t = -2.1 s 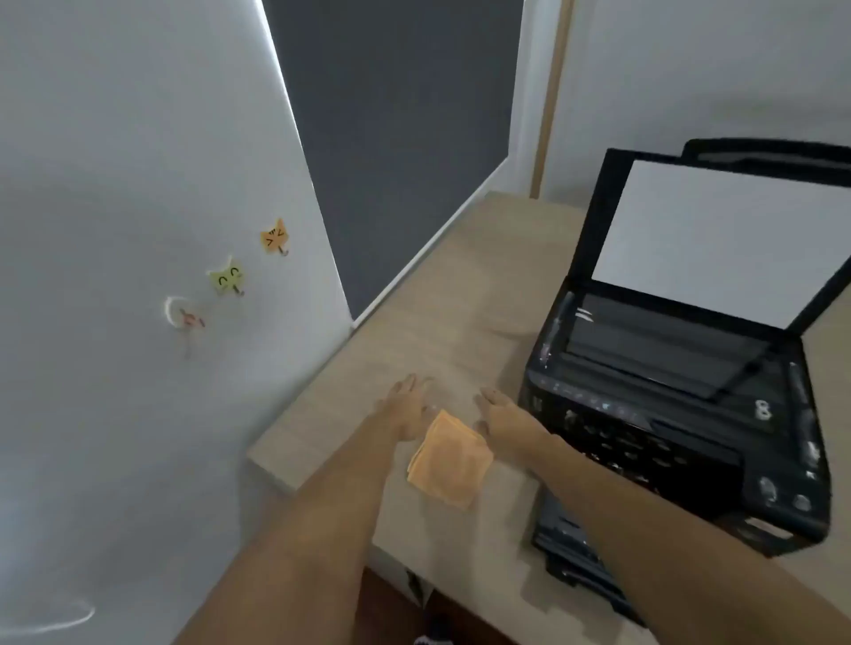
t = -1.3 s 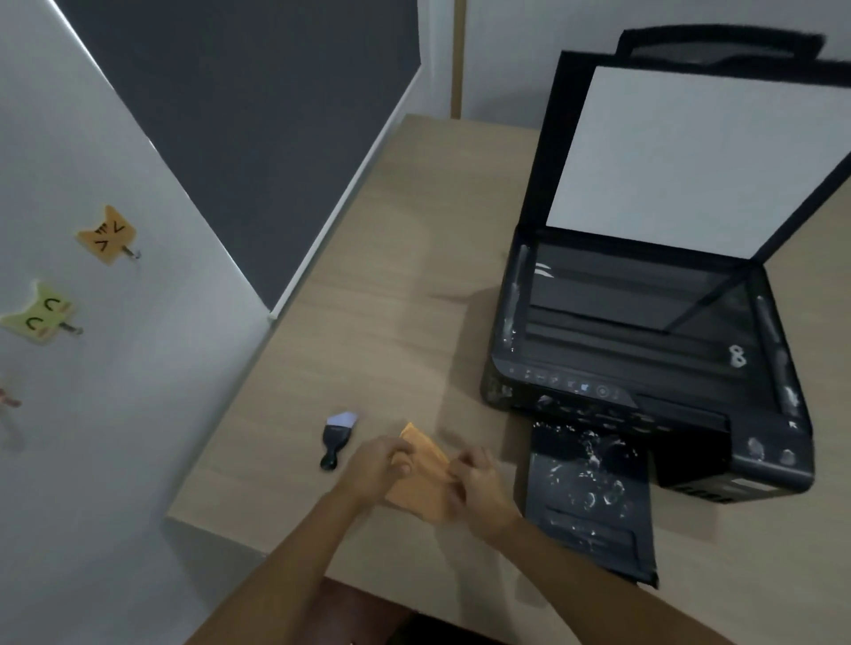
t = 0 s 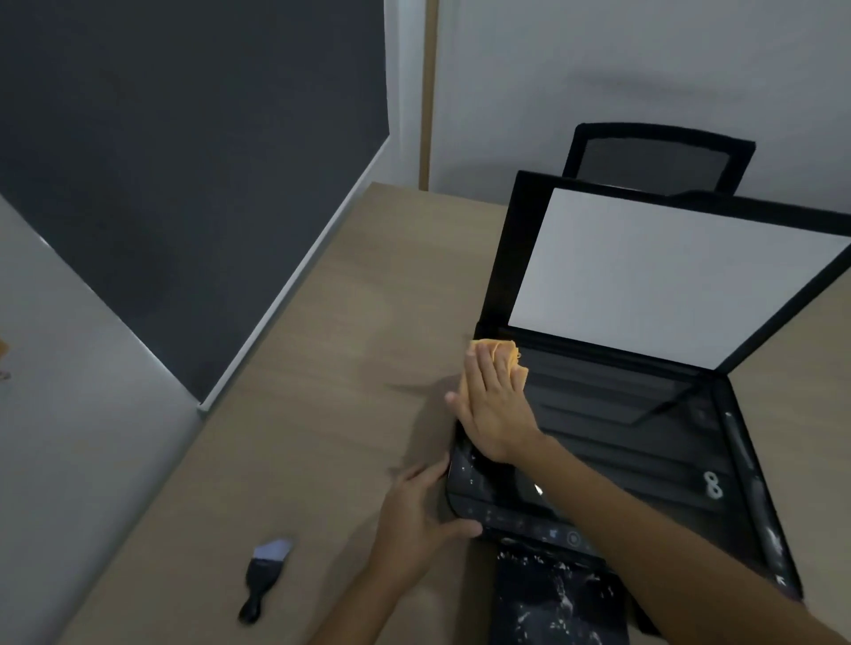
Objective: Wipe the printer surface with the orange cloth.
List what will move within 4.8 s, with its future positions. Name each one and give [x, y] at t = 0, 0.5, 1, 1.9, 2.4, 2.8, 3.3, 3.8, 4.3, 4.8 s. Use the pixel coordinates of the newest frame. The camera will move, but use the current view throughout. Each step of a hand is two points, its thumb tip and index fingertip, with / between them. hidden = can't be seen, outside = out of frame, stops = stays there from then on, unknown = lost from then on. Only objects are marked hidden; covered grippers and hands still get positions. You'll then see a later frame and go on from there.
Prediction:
orange cloth: [497, 359] [495, 367] [474, 427] [487, 393] [501, 351] [496, 350] [634, 373] [672, 383] [710, 392] [746, 400]
left hand: [489, 529]/[457, 453] [490, 523]/[451, 449] [482, 535]/[463, 472] [472, 529]/[448, 458] [476, 527]/[449, 454] [489, 530]/[460, 462] [525, 537]/[453, 402] [532, 537]/[455, 406] [524, 539]/[479, 420] [529, 541]/[477, 413]
right hand: [451, 389]/[474, 351] [455, 398]/[474, 355] [454, 463]/[466, 410] [462, 418]/[477, 376] [474, 374]/[487, 342] [454, 384]/[477, 343] [628, 383]/[623, 383] [706, 412]/[731, 385] [711, 419]/[728, 390] [717, 422]/[729, 399]

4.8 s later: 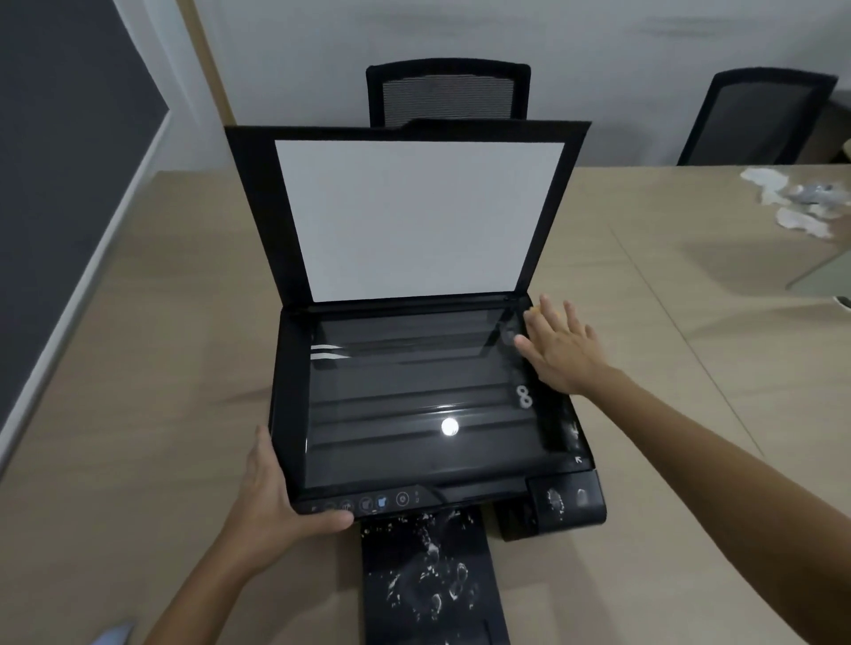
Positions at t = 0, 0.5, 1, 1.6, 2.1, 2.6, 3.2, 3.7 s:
orange cloth: [532, 313] [535, 307] [559, 409] [548, 401] [527, 341] [578, 436] [517, 471] [302, 482]
left hand: [352, 525]/[289, 410] [353, 526]/[299, 412] [351, 525]/[299, 420] [350, 522]/[298, 419] [351, 525]/[301, 415] [351, 525]/[296, 415] [285, 423]/[278, 414] [236, 425]/[276, 418]
right hand: [518, 339]/[528, 313] [515, 329]/[524, 301] [573, 430]/[573, 381] [556, 431]/[551, 386] [527, 361]/[530, 332] [593, 438]/[565, 422] [506, 514]/[509, 459] [317, 532]/[282, 493]

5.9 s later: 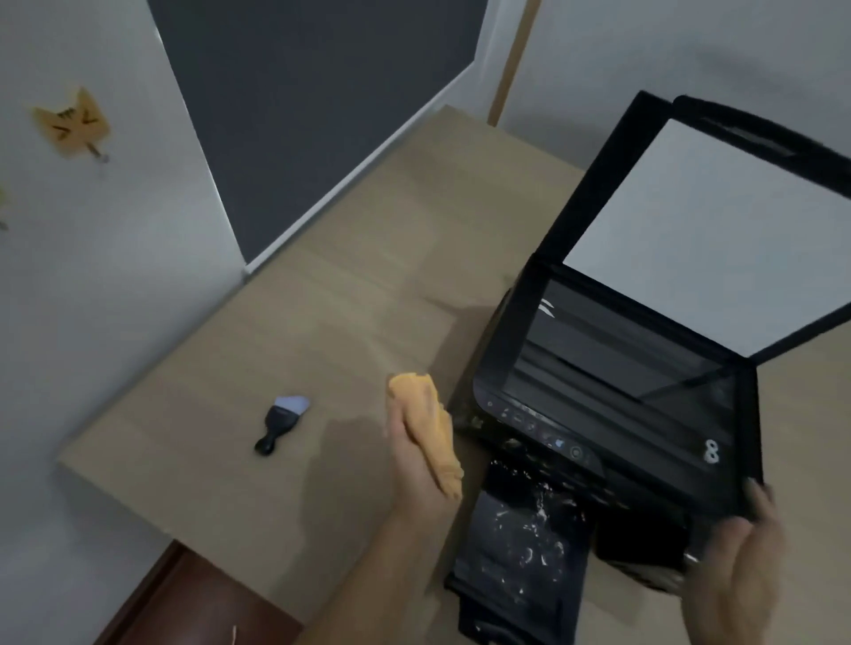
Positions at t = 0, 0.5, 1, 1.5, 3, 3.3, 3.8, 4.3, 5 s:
orange cloth: hidden hidden hidden [608, 462] [646, 551] [662, 547] [628, 534] [668, 566] [656, 585]

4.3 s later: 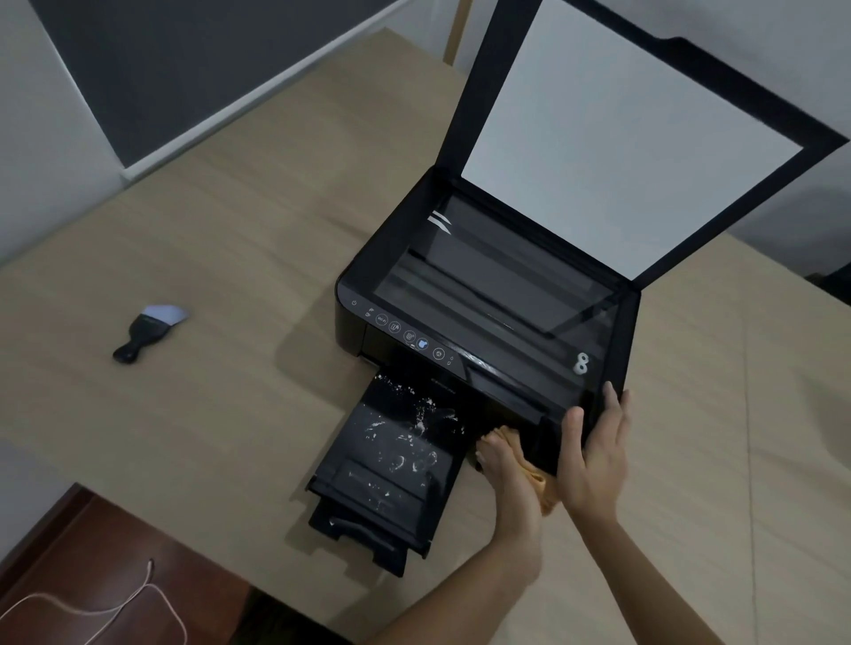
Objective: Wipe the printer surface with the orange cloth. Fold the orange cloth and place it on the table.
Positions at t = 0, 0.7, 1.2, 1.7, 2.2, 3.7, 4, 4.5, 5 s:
orange cloth: [525, 468] [523, 492] [526, 488] [380, 424] [293, 366] [94, 295] [23, 311] [151, 418] [154, 432]
left hand: [491, 429]/[498, 431] [517, 485]/[526, 476] [505, 458]/[518, 454] [399, 435]/[376, 386] [265, 336]/[298, 344] [58, 166]/[62, 174] outside outside [247, 485]/[258, 449]
right hand: [580, 410]/[610, 382] [576, 410]/[606, 383] [576, 412]/[606, 385] [585, 426]/[613, 395] [336, 375]/[335, 382] [202, 366]/[225, 358] [215, 355]/[218, 357] [268, 452]/[246, 456] [270, 405]/[281, 398]

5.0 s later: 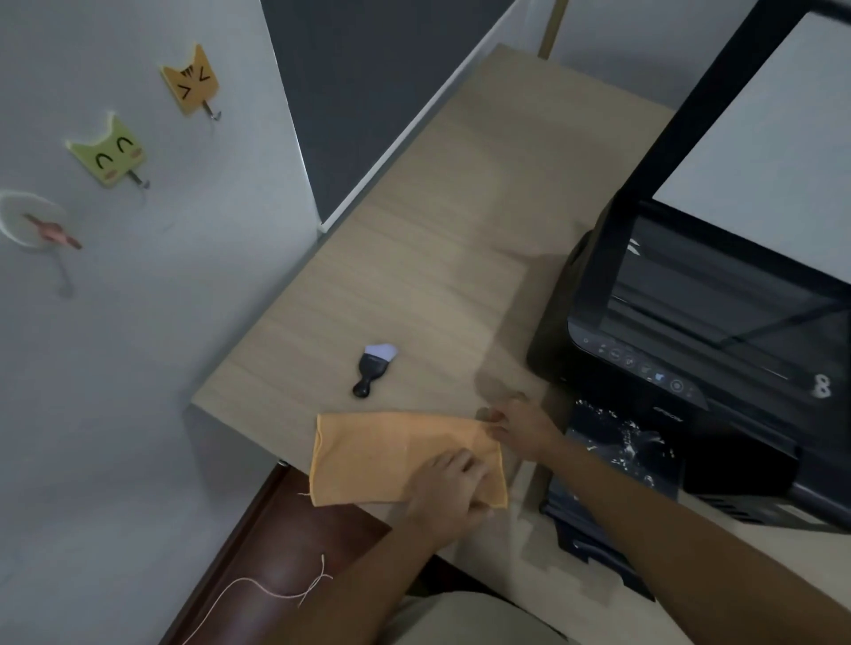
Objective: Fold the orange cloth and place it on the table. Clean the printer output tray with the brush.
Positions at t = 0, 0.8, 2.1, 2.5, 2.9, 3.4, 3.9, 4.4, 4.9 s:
orange cloth: [399, 457] [366, 456] [448, 384] [464, 388] stops
small black brush with pale bristles: [372, 367] [372, 367] [374, 367] [444, 386] [600, 482] [620, 555] [583, 539] [622, 559] [640, 567]
left hand: [491, 507]/[484, 472] [329, 469]/[331, 466] [377, 388]/[356, 366] [457, 408]/[454, 392] [604, 498]/[615, 503] [536, 507]/[536, 499] [536, 510]/[548, 508] [534, 506]/[541, 498] [532, 507]/[539, 496]
right hand: [489, 432]/[492, 424] [382, 412]/[373, 405] [477, 408]/[475, 386] [478, 451]/[478, 431] [632, 500]/[624, 506] [634, 543]/[638, 542] [583, 540]/[585, 541] [634, 552]/[639, 563] [653, 566]/[660, 579]

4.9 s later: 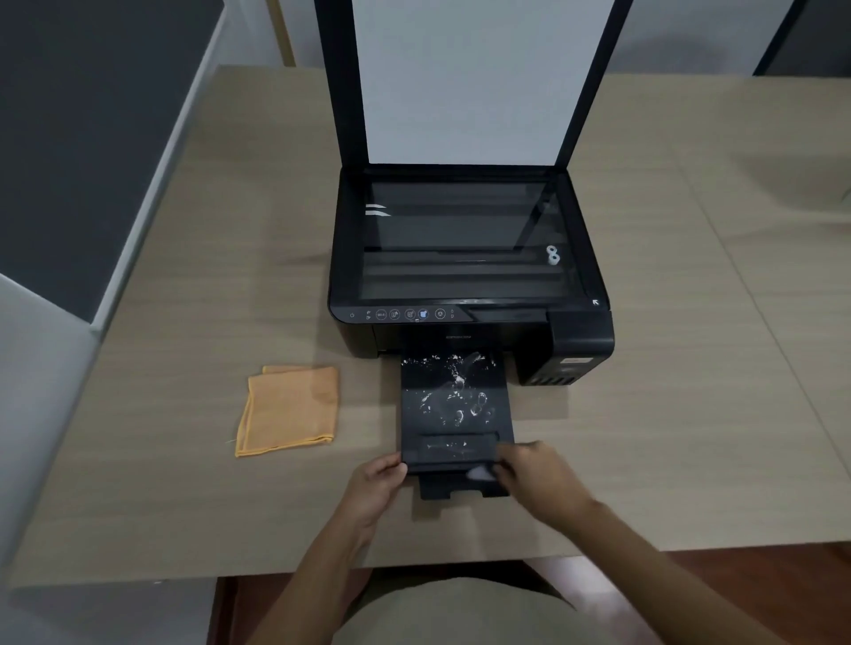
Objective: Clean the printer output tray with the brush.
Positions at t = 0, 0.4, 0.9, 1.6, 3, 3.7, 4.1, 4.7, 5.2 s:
small black brush with pale bristles: [488, 471] [498, 455] [510, 437] [427, 434] [472, 361] [489, 349] [480, 351] [407, 363] [407, 392]
right hand: [492, 465]/[506, 470] [454, 440]/[455, 432] [516, 428]/[525, 432] [433, 425]/[435, 435] [475, 368]/[481, 372] [493, 363]/[491, 362] [490, 363]/[495, 362] [427, 370]/[425, 370] [429, 396]/[409, 388]

